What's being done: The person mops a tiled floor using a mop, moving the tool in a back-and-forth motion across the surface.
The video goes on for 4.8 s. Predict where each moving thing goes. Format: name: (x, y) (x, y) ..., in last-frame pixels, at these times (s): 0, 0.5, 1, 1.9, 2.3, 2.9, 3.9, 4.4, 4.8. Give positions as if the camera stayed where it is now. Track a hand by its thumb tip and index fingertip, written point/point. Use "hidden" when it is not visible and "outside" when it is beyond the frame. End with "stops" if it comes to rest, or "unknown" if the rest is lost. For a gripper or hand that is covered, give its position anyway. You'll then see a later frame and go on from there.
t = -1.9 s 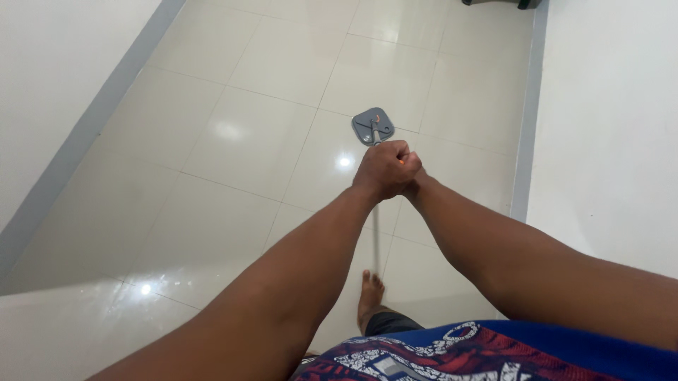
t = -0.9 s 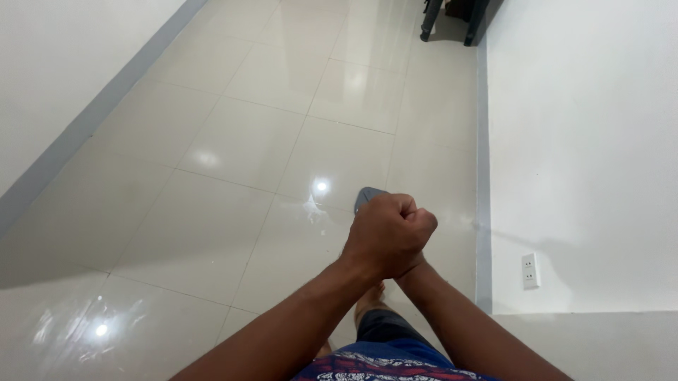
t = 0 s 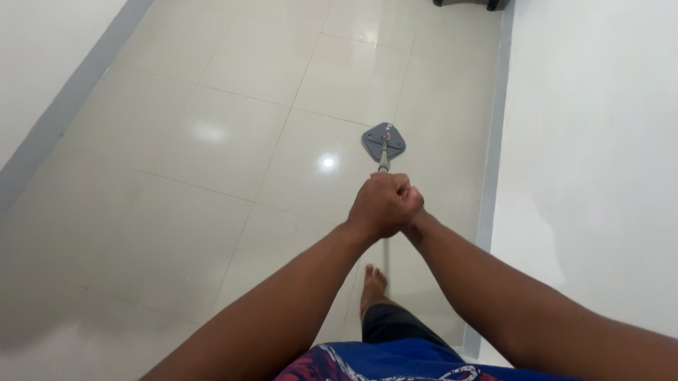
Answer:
gray flat mop with orange-tipped handle: (385, 155) (380, 167) (379, 160) (373, 147) (361, 160) (323, 167) (386, 145) (388, 151) (393, 148)
left hand: (412, 191)/(399, 201) (424, 200)/(412, 209) (421, 183)/(408, 202) (410, 181)/(400, 194) (403, 178)/(390, 191) (345, 176)/(337, 195) (436, 177)/(408, 202) (413, 190)/(390, 205) (401, 195)/(382, 205)
right hand: (378, 178)/(365, 192) (370, 188)/(360, 209) (358, 193)/(371, 196) (378, 169)/(375, 174) (370, 206)/(371, 188) (372, 297)/(388, 270) (385, 178)/(385, 190) (377, 195)/(384, 203) (372, 184)/(368, 206)

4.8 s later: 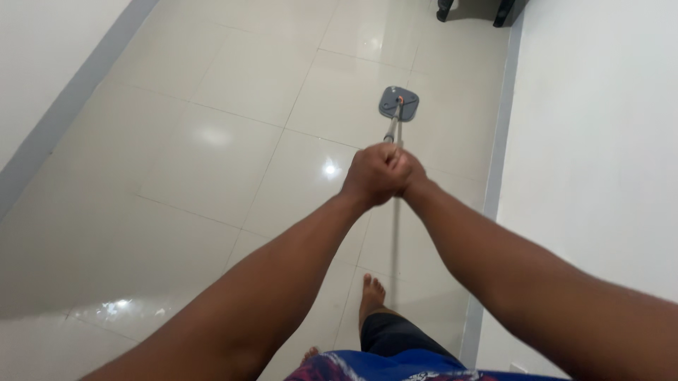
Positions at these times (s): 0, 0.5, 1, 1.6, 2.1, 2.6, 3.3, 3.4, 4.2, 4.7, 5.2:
gray flat mop with orange-tipped handle: (395, 121) (400, 130) (397, 128) (395, 126) (389, 127) (402, 137) (396, 139) (398, 136) (410, 149) (390, 155) (388, 154)
left hand: (403, 160)/(385, 170) (419, 162)/(400, 179) (434, 148)/(414, 168) (448, 139)/(421, 154) (417, 170)/(397, 182) (420, 173)/(404, 167) (430, 188)/(412, 173) (429, 187)/(411, 174) (443, 195)/(423, 202) (422, 234)/(411, 229) (415, 220)/(403, 217)
right hand: (375, 160)/(371, 183) (387, 165)/(373, 190) (397, 160)/(381, 167) (396, 160)/(391, 167) (375, 179)/(374, 184) (381, 166)/(364, 183) (392, 156)/(388, 171) (390, 161)/(388, 173) (386, 198)/(395, 199) (382, 198)/(391, 201) (392, 206)/(388, 214)

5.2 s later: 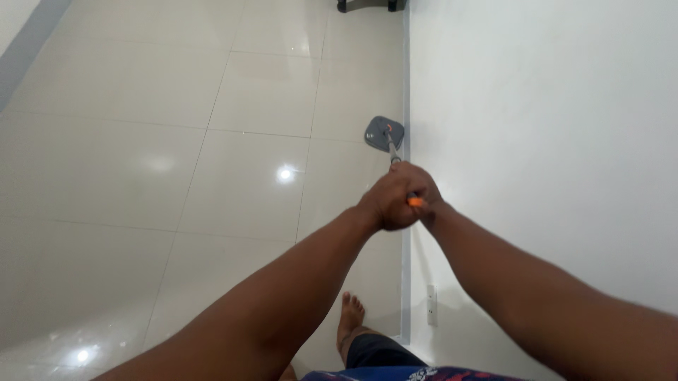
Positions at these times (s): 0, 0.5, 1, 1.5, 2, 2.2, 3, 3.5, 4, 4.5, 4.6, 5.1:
gray flat mop with orange-tipped handle: (392, 148) (398, 145) (422, 154) (419, 161) (410, 167) (407, 165) (394, 152) (405, 154) (400, 151) (391, 148) (388, 149) (385, 142)
left hand: (430, 202)/(418, 201) (436, 182)/(433, 186) (468, 199)/(458, 204) (479, 217)/(460, 218) (458, 223)/(443, 224) (456, 225)/(441, 228) (431, 194)/(433, 200) (438, 195)/(426, 204) (433, 183)/(425, 188) (425, 205)/(419, 208) (429, 207)/(422, 211) (417, 180)/(403, 192)
right hand: (394, 198)/(389, 206) (388, 211)/(378, 232) (413, 187)/(407, 195) (415, 202)/(408, 209) (417, 197)/(407, 204) (407, 210)/(396, 218) (385, 194)/(380, 210) (384, 191)/(389, 188) (396, 181)/(388, 183) (394, 173)/(383, 170) (395, 167)/(382, 167) (390, 157)/(379, 163)

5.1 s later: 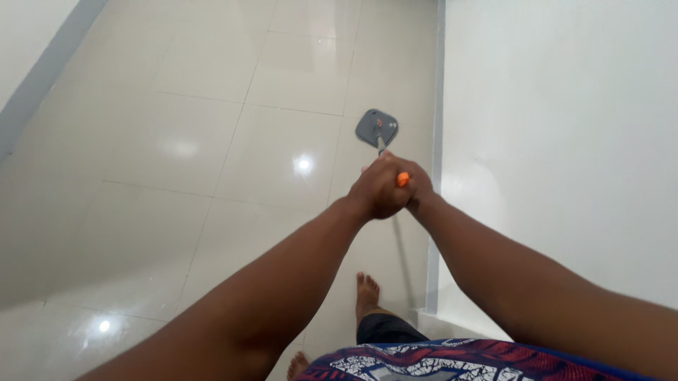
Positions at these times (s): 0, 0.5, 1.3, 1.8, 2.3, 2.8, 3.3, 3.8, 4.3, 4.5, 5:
gray flat mop with orange-tipped handle: (380, 143) (384, 149) (379, 149) (368, 139) (370, 150) (377, 145) (373, 145) (362, 147) (360, 144) (365, 145) (360, 140)
left hand: (412, 185)/(397, 197) (405, 186)/(395, 198) (413, 178)/(408, 187) (406, 174)/(404, 172) (422, 177)/(409, 182) (420, 171)/(408, 177) (410, 184)/(404, 182) (404, 198)/(406, 191) (408, 179)/(404, 179) (403, 177)/(396, 178) (387, 176)/(384, 176)
right hand: (386, 159)/(375, 163) (358, 186)/(380, 188) (391, 165)/(382, 173) (367, 167)/(367, 166) (388, 160)/(382, 164) (376, 187)/(371, 186) (376, 184)/(368, 179) (373, 179)/(364, 172) (377, 153)/(366, 167) (372, 155)/(361, 167) (352, 182)/(355, 177)

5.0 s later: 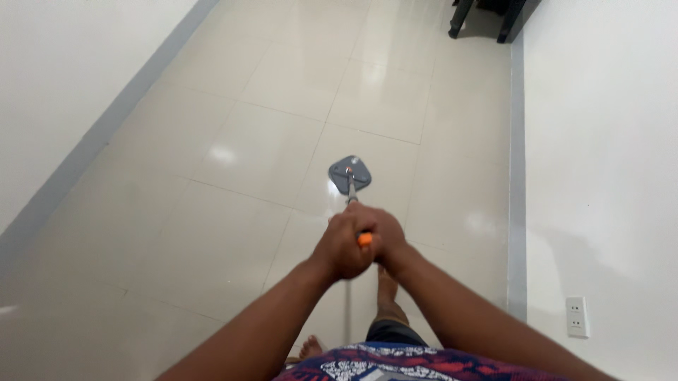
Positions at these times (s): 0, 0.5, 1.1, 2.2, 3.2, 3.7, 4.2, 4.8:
left hand: (375, 236)/(372, 236) (382, 246)/(372, 246) (385, 243)/(378, 238) (361, 246)/(353, 253) (371, 253)/(369, 246) (371, 246)/(364, 244) (368, 229)/(357, 237) (372, 262)/(363, 266)
right hand: (343, 231)/(348, 225) (348, 237)/(355, 233) (361, 205)/(351, 210) (331, 241)/(338, 238) (343, 228)/(337, 214) (349, 210)/(345, 204) (335, 227)/(338, 220) (323, 244)/(347, 245)

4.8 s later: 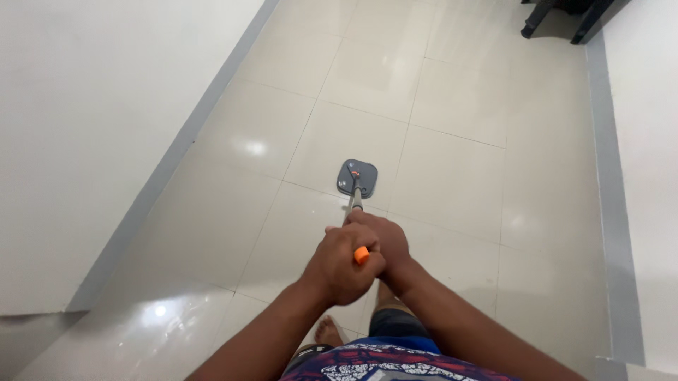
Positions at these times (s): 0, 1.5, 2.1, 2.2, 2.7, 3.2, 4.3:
gray flat mop with orange-tipped handle: (357, 195) (357, 186) (353, 193) (350, 192) (349, 185) (347, 169) (346, 182)
left hand: (376, 257)/(366, 261) (380, 239)/(376, 230) (362, 245)/(358, 238) (360, 249)/(354, 243) (378, 226)/(369, 231) (375, 224)/(368, 226) (363, 224)/(358, 235)
right hand: (328, 236)/(352, 238) (358, 210)/(355, 207) (336, 228)/(341, 221) (333, 231)/(342, 225) (340, 209)/(346, 200) (343, 188)/(337, 184) (329, 213)/(342, 204)

